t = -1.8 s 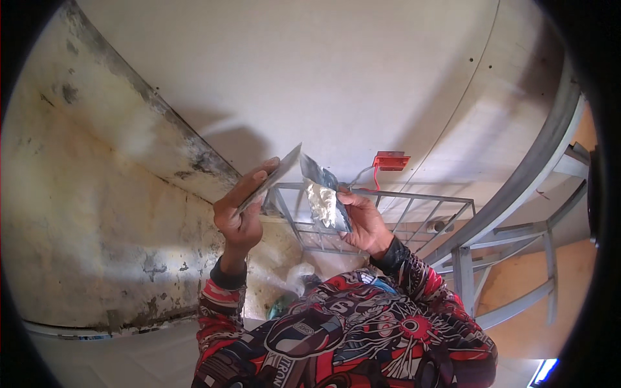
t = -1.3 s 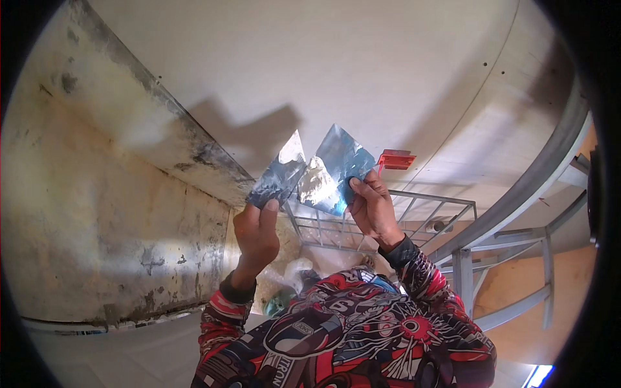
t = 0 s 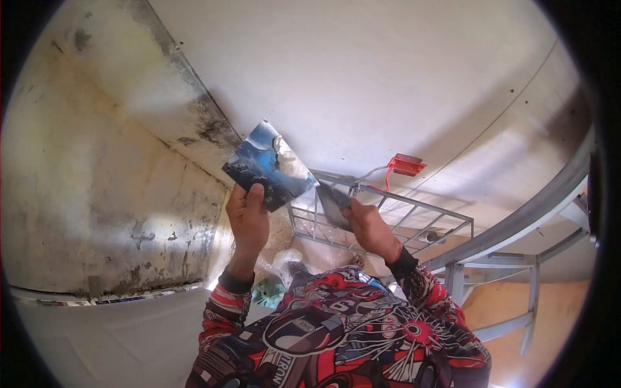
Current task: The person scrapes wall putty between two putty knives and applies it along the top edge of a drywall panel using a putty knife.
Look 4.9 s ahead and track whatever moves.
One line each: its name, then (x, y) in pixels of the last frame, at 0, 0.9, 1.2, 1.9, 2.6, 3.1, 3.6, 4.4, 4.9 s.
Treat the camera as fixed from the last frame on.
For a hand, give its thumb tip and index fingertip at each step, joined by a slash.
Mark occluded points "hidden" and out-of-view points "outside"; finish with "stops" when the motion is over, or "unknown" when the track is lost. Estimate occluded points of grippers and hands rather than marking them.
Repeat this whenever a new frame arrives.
blue steel putty knife: (269, 167) (266, 179) (287, 194) (274, 173) (292, 197) (309, 218) (179, 108) hidden hidden
blue steel putty knife: (335, 206) (347, 175) (334, 185) (353, 191) (342, 183) (336, 180) (336, 177) (349, 177) (349, 177)
left hand: (256, 184)/(260, 171) (255, 198)/(256, 192) (270, 178)/(282, 178) (262, 178)/(263, 174) (286, 228)/(289, 219) (299, 230)/(300, 221) (167, 127)/(164, 112) unknown
right hand: (346, 218)/(339, 204) (369, 183)/(368, 175) (355, 187)/(350, 175) (374, 198)/(371, 182) (360, 189)/(353, 175) (350, 185)/(342, 174) (357, 180)/(350, 170) (371, 189)/(367, 173) (368, 186)/(367, 173)

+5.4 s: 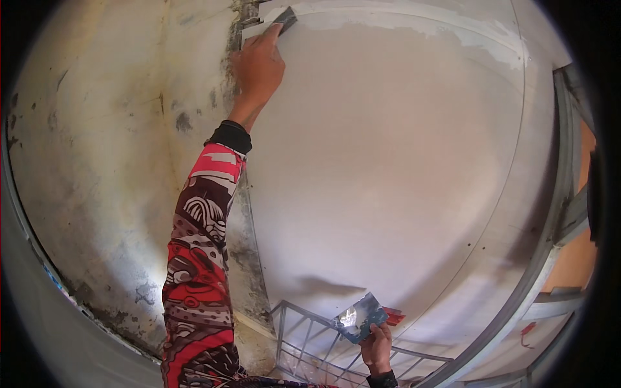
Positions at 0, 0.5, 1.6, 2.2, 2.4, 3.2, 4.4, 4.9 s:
blue steel putty knife: (275, 25) (299, 7) (355, 53) (329, 302) (335, 324) (288, 268) (323, 34) (314, 32)
blue steel putty knife: (361, 318) (359, 316) (360, 317) (360, 311) (359, 314) (331, 318) (354, 311) (350, 316)
left hand: (273, 47)/(279, 28) (284, 23)/(304, 7) (343, 66)/(362, 48) (313, 308)/(328, 299) (315, 329)/(332, 319) (273, 287)/(274, 275) (313, 50)/(328, 30) (309, 56)/(308, 37)
right hand: (373, 325)/(373, 315) (372, 325)/(372, 313) (371, 326)/(372, 313) (373, 321)/(372, 313) (370, 321)/(367, 313) (340, 320)/(336, 314) (366, 317)/(364, 308) (364, 320)/(360, 311)

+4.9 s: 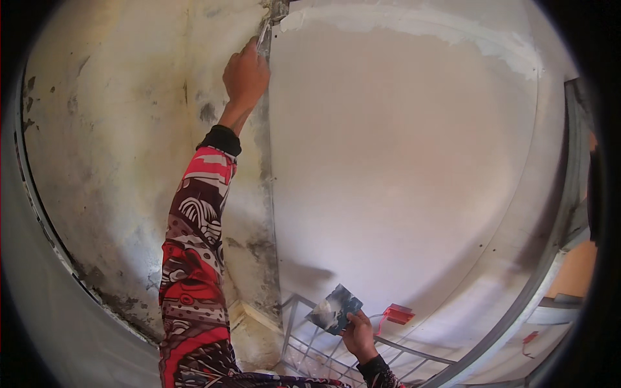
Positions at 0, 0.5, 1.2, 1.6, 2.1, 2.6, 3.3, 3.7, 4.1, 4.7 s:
blue steel putty knife: (264, 37) (282, 25) (279, 15) (294, 13) (331, 33) (340, 282) (272, 296) (252, 267) (246, 269) (262, 283)
blue steel putty knife: (335, 309) (356, 316) (354, 312) (355, 314) (351, 310) (342, 312) (321, 304) (314, 301) (299, 290) (307, 284)
left hand: (262, 59)/(260, 43) (297, 48)/(288, 39) (273, 33)/(270, 20) (289, 33)/(290, 16) (317, 52)/(320, 37) (309, 280)/(331, 270) (253, 297)/(264, 289) (244, 269)/(249, 267) (228, 271)/(233, 265) (237, 283)/(247, 275)
right hand: (349, 315)/(346, 306) (368, 322)/(367, 314) (367, 319)/(366, 311) (368, 320)/(367, 310) (364, 316)/(363, 307) (361, 303)/(354, 291) (337, 313)/(335, 299) (330, 308)/(328, 299) (314, 299)/(313, 287) (320, 296)/(319, 279)

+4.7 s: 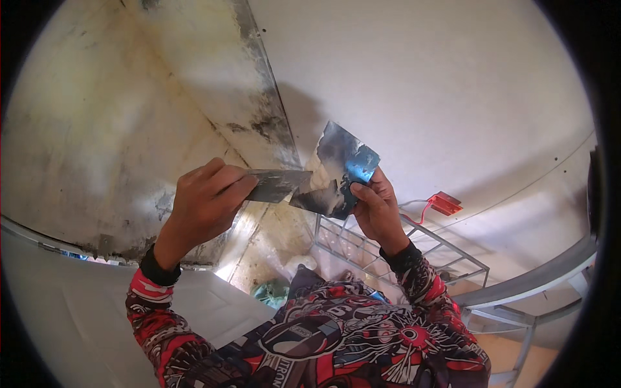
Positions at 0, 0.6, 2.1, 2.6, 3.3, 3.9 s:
blue steel putty knife: (275, 185) (236, 19) hidden outside outside outside
blue steel putty knife: (336, 172) (322, 153) (325, 145) (328, 148) (329, 150) (333, 153)
left hand: (241, 194)/(251, 181) (194, 44)/(195, 32) unknown
right hand: (355, 188)/(351, 162) (341, 168)/(337, 143) (338, 162)/(341, 141) (340, 164)/(344, 143) (342, 167)/(344, 146) (345, 167)/(348, 146)

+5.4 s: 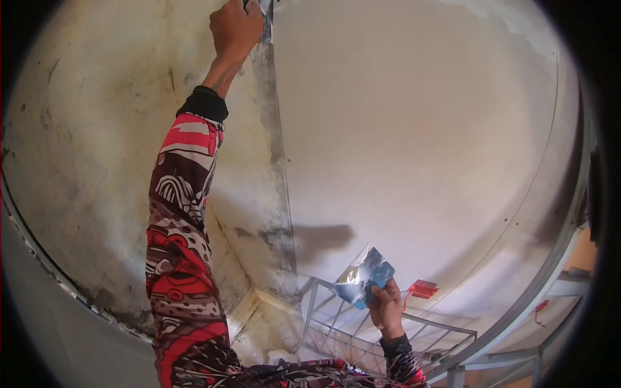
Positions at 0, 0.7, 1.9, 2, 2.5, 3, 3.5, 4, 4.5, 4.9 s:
blue steel putty knife: (262, 17) (239, 19) (305, 251) (308, 238) (341, 284) (335, 294) (321, 174) outside outside outside
left hand: (253, 2)/(242, 13) (233, 12)/(225, 25) (303, 249)/(300, 251) (303, 252)/(301, 255) (315, 292)/(330, 283) (314, 302)/(325, 295) (300, 186)/(306, 176) outside outside outside
right hand: (374, 288)/(375, 272) (373, 289)/(374, 272) (375, 284)/(377, 270) (380, 281)/(381, 266) (378, 281)/(377, 269) (367, 283)/(364, 274) (379, 287)/(378, 274) (384, 281)/(385, 265) (377, 285)/(378, 272) (375, 286)/(377, 271)

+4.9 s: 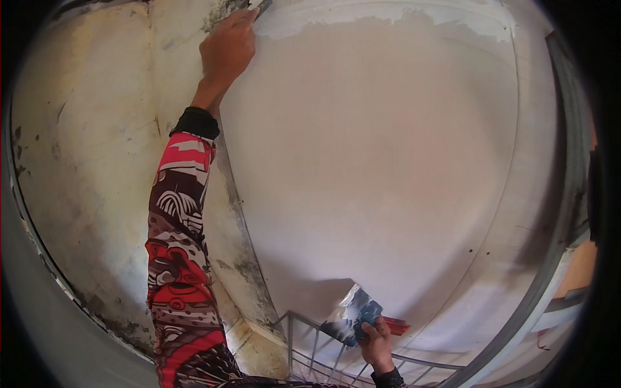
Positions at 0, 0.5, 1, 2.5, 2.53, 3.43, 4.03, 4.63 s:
blue steel putty knife: (261, 9) (266, 114) (280, 244) (322, 49) (321, 33) (295, 1) outside outside
blue steel putty knife: (351, 315) (349, 313) (351, 309) (358, 298) (361, 295) (350, 297) (353, 291) (352, 291)
left hand: (249, 29)/(257, 12) (247, 12)/outside (274, 250)/(283, 237) (296, 83)/(302, 71) (302, 53)/(312, 37) (286, 12)/outside (272, 9)/outside (284, 7)/outside
right hand: (364, 325)/(365, 311) (363, 322)/(363, 311) (363, 322)/(364, 308) (370, 303)/(365, 296) (374, 299)/(368, 292) (364, 301)/(361, 291) (367, 294)/(363, 283) (367, 296)/(363, 285)

